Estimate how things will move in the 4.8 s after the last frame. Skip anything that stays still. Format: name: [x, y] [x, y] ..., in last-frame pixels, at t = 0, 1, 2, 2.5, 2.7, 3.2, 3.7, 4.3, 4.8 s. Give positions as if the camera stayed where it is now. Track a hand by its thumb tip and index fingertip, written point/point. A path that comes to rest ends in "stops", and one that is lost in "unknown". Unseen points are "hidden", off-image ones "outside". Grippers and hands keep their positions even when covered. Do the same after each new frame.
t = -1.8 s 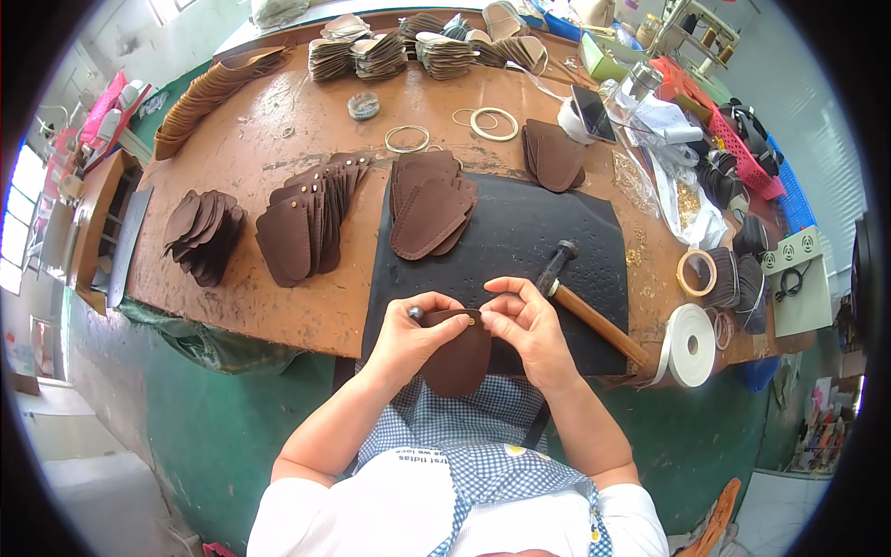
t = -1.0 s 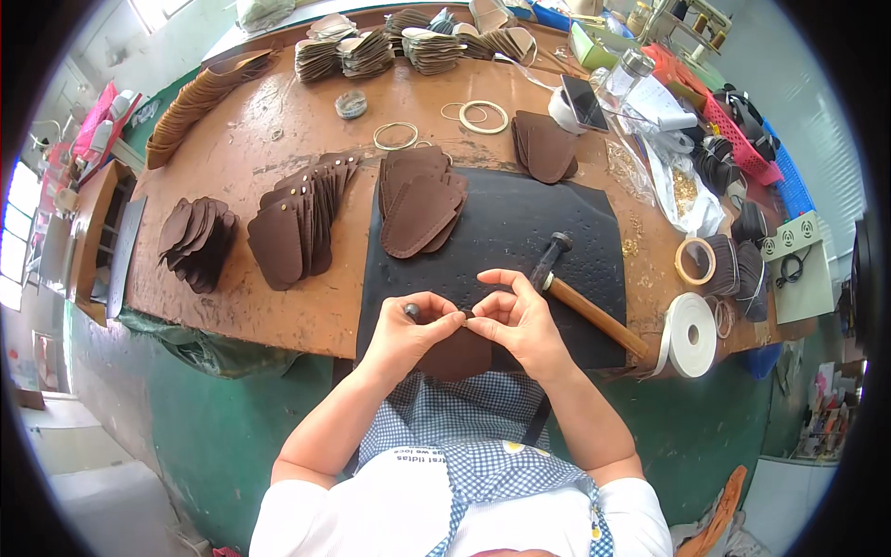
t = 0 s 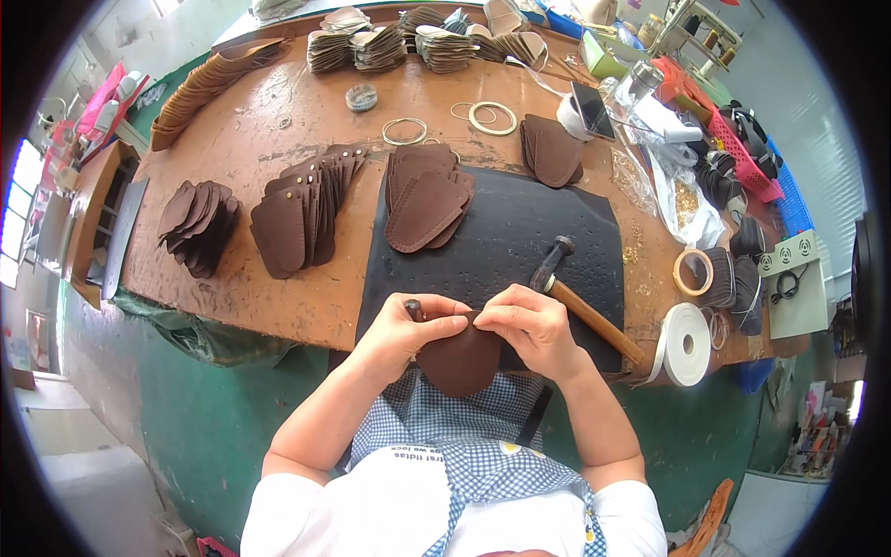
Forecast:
brown leather piece: [458, 356] [455, 352] [448, 352] [452, 350] [464, 324] [429, 297] [436, 303] stops
left hand: [462, 322]/[466, 313] [467, 320]/[463, 312] [460, 327]/[456, 318] [453, 322]/[448, 316] [457, 297]/[460, 291] [431, 346]/[462, 332] [435, 363]/[466, 335] [435, 367]/[462, 339] [432, 373]/[462, 343]
right hand: [485, 327]/[479, 317] [479, 324]/[473, 317] [468, 329]/[477, 298] [466, 329]/[481, 305] [509, 308]/[519, 286] [636, 240]/[640, 239] [618, 244]/[617, 240] [478, 330]/[476, 325] [474, 330]/[474, 325]

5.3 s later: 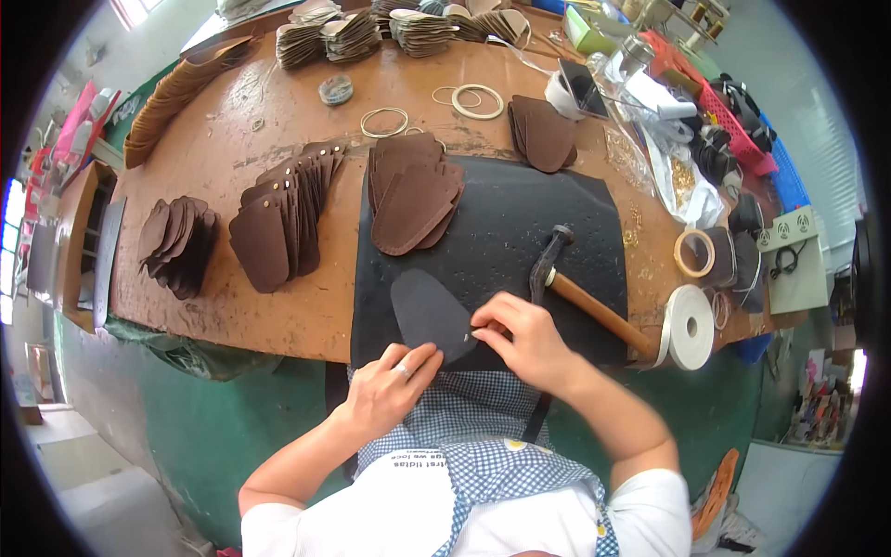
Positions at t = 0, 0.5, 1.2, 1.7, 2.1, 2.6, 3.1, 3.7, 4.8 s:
brown leather piece: [432, 315] [460, 311] [458, 300] [458, 300] [458, 300] [458, 300] [456, 298] [456, 299] [467, 302]
small metal punch: hidden [398, 291] [406, 256] [308, 72] [314, 76] [404, 142] [466, 318] [467, 320] [438, 240]
left hand: [422, 378]/[437, 356] [429, 279]/[425, 269] [416, 258]/[422, 248] [322, 69]/[317, 77] [323, 77]/[316, 77] [409, 163]/[415, 160] [457, 321]/[472, 287] [459, 322]/[472, 287] [455, 253]/[460, 242]
right hand: [479, 332]/[483, 323] [587, 295]/[589, 292] [572, 298]/[577, 284] [565, 311]/[576, 289] [565, 313]/[575, 287] [511, 286]/[515, 278] [482, 265]/[484, 262] [479, 267]/[479, 266] [578, 312]/[592, 298]

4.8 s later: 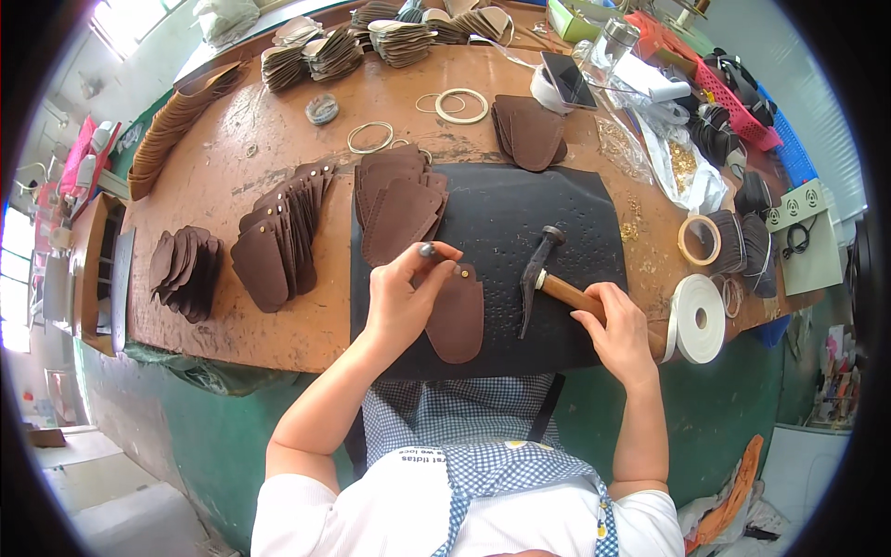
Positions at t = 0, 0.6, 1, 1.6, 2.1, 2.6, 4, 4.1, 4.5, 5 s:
hammer with wooden handle: [574, 297] [594, 305] [577, 304] stops
small metal punch: [427, 252] [454, 253] [453, 274] [455, 279] [451, 277] [412, 254] [453, 271] [453, 274] [450, 263] [445, 249]
left hand: [445, 264]/[450, 253] [452, 262]/[449, 255] [452, 278]/[456, 266] [443, 286]/[461, 271] [445, 282]/[462, 266] [425, 261]/[430, 251] [453, 276]/[457, 267] [453, 276]/[459, 267] [438, 247]/[447, 232] [458, 257]/[452, 252]
right hand: [578, 314]/[592, 298] [588, 312]/[595, 305] [495, 350]/[493, 326] [458, 360]/[465, 321] [458, 360]/[463, 321] [495, 344]/[499, 310] [469, 341]/[466, 308] [470, 342]/[466, 310] [476, 345]/[474, 306] [563, 313]/[572, 284]

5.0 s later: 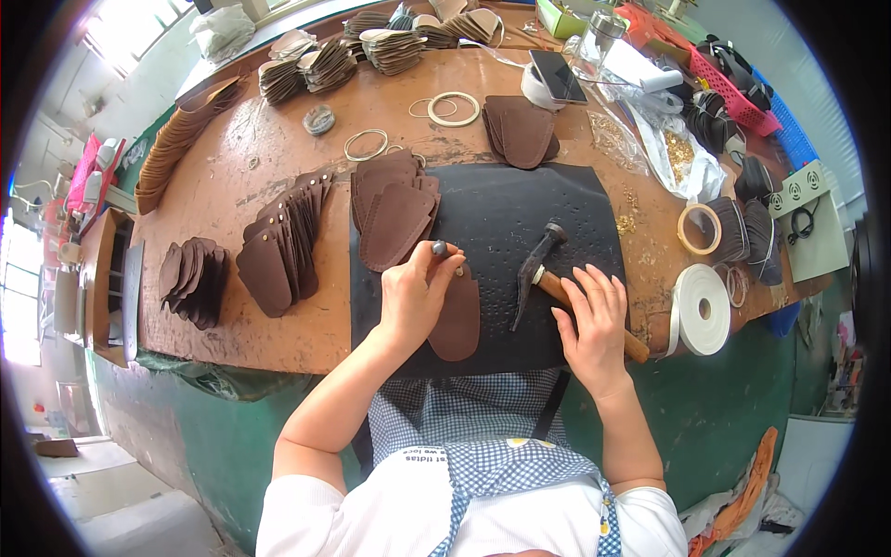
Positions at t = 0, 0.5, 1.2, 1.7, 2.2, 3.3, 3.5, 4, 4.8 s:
hammer with wooden handle: [569, 297] [569, 297] [592, 245] [652, 255] [574, 282] [585, 297] stops
small metal punch: [440, 251] [443, 252] [458, 258] [462, 256] [405, 251] [217, 257] [280, 227] [299, 229] [344, 235]
left hand: [453, 258]/[447, 253] [458, 260]/[447, 255] [462, 268]/[452, 264] [466, 267]/[453, 266] [425, 256]/[433, 253] [227, 248]/[211, 240] [294, 217]/[285, 212] [386, 224]/[368, 191] [386, 227]/[385, 221]
right hand: [560, 309]/[568, 280] [563, 309]/[570, 279] [596, 263]/[585, 230] [622, 267]/[609, 242] [572, 292]/[578, 264] [529, 311]/[522, 298] [574, 301]/[569, 291] [631, 235]/[631, 230] [644, 232]/[640, 227]

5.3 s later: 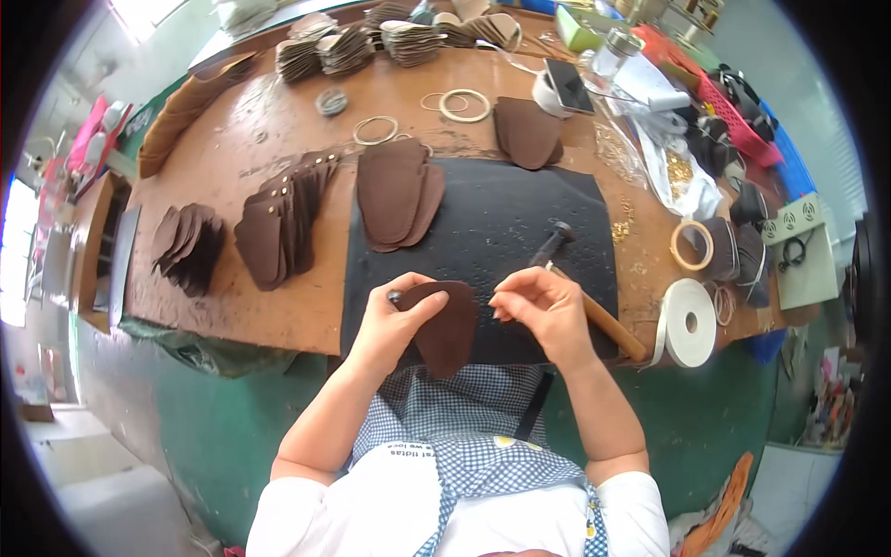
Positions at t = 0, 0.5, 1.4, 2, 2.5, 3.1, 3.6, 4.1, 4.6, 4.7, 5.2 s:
brown leather piece: [444, 327] [420, 351] [430, 359] [435, 365] [455, 362] [455, 353] [453, 345] [448, 363] [447, 357] stops
small metal punch: [395, 297] [385, 316] [400, 319] [407, 319] [397, 314] [415, 310] [413, 311] stops
left hand: [443, 294]/[444, 290] [432, 311]/[438, 298] [446, 322]/[446, 317] [453, 323]/[452, 323] [448, 324]/[446, 324] [463, 317]/[457, 318] [456, 314]/[454, 314] [456, 319]/[458, 316] [458, 323]/[458, 315] [459, 325]/[458, 314] [454, 326]/[451, 315]
right hand: [502, 296]/[499, 287] [455, 310]/[453, 303] [467, 324]/[465, 311] [465, 332]/[469, 306] [453, 334]/[459, 301] [467, 330]/[480, 292] [472, 322]/[473, 317] [473, 329]/[471, 321] [471, 326]/[469, 320] [470, 327]/[470, 319] [467, 324]/[471, 307]

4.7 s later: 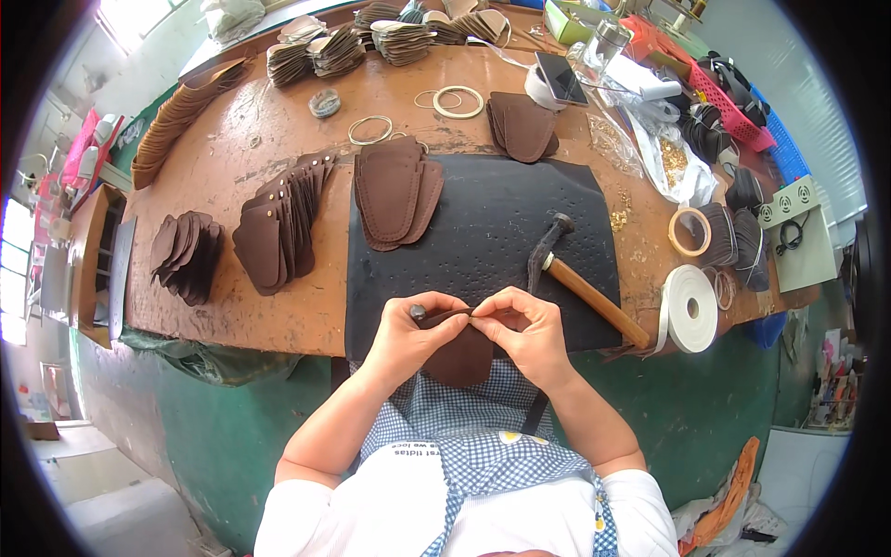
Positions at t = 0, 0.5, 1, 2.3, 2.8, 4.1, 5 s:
left hand: [465, 320]/[463, 310] [459, 321]/[456, 311] [459, 327]/[454, 315] [453, 327]/[449, 322] [455, 317]/[451, 313] [456, 321]/[453, 310] [452, 331]/[444, 327]
right hand: [476, 322]/[475, 314] [472, 319]/[476, 302] [471, 320]/[476, 300] [467, 320]/[467, 299] [464, 315]/[467, 290] [472, 314]/[474, 286] [463, 329]/[467, 302]

